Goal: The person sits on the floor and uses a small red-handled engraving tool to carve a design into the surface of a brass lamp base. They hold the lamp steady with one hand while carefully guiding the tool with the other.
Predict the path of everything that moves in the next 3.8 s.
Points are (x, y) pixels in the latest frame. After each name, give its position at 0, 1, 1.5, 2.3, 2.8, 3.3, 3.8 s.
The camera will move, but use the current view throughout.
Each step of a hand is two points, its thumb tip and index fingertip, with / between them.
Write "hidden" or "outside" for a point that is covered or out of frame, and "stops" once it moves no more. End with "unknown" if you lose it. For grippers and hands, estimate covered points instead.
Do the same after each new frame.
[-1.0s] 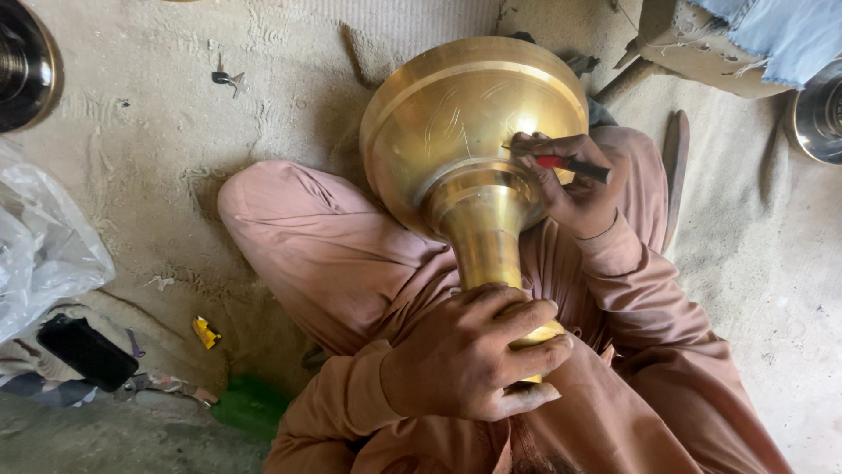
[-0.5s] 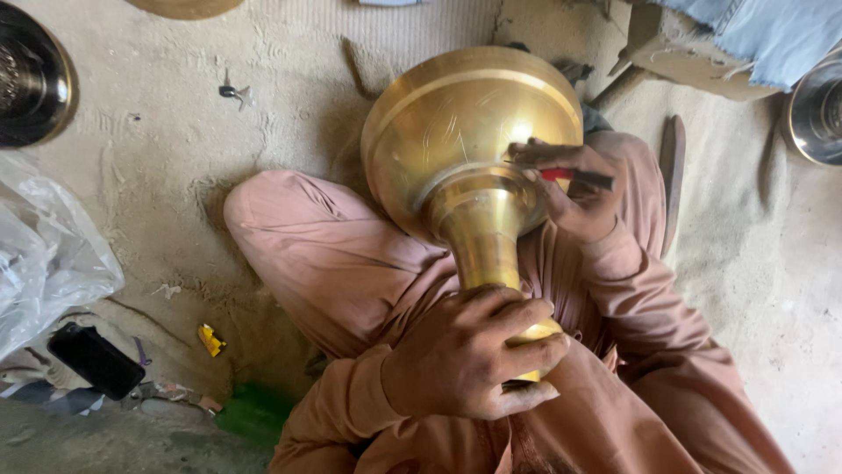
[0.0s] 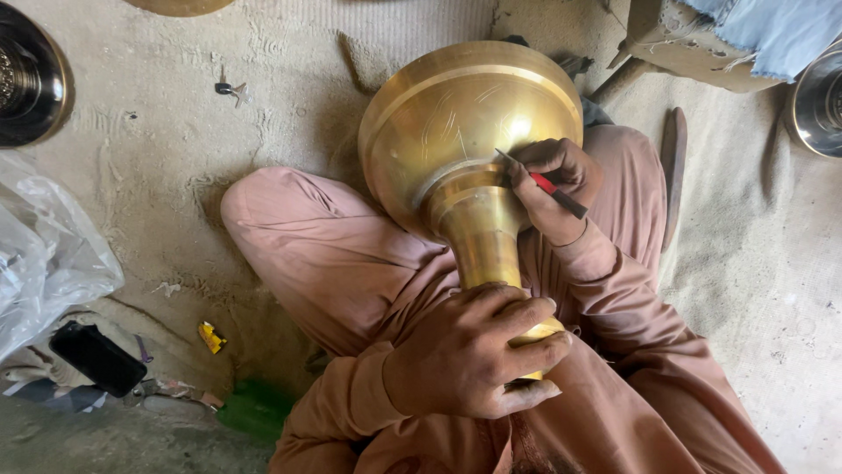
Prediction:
brass lamp base: (475, 187) (477, 189) (472, 200) (463, 195) (459, 176) stops
red-handled engraving tool: (543, 184) (535, 189) (550, 27) (581, 155) (527, 174) (521, 178) (534, 157)
left hand: (550, 396)/(561, 346) (552, 392)/(563, 343) (515, 379)/(510, 332) (539, 392)/(544, 336) (537, 379)/(545, 320) (532, 380)/(541, 325) (534, 372)/(545, 318)
right hand: (516, 164)/(532, 171) (506, 175)/(521, 180) (510, 15)/(526, 16) (556, 122)/(564, 124) (501, 152)/(517, 161) (488, 160)/(511, 173) (512, 150)/(521, 139)

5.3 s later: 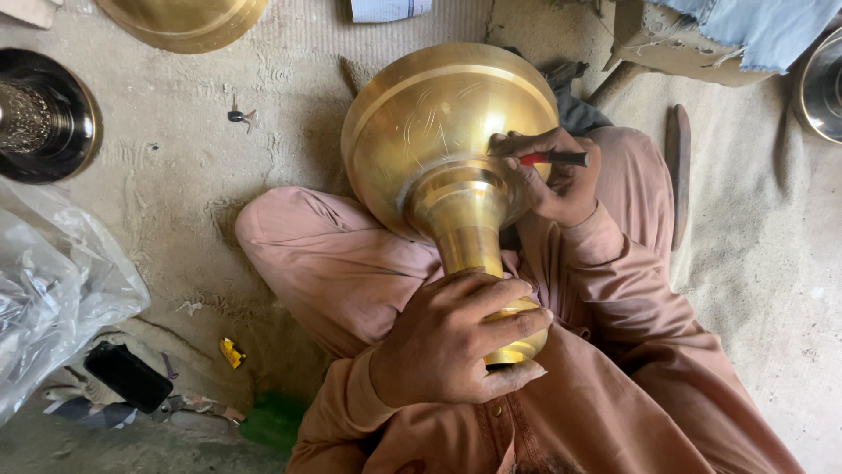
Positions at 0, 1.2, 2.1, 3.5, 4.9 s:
brass lamp base: (457, 184) (458, 184) (455, 177) (490, 198) (477, 184)
red-handled engraving tool: (537, 158) (523, 171) (515, 185) (576, 175) (523, 187)
left hand: (536, 375)/(545, 322) (540, 370)/(546, 317) (537, 370)/(542, 317) (507, 358)/(561, 338) (490, 350)/(547, 327)
right hand: (510, 157)/(518, 150) (505, 164)/(518, 163) (488, 170)/(510, 180) (556, 152)/(563, 154) (498, 183)/(513, 182)

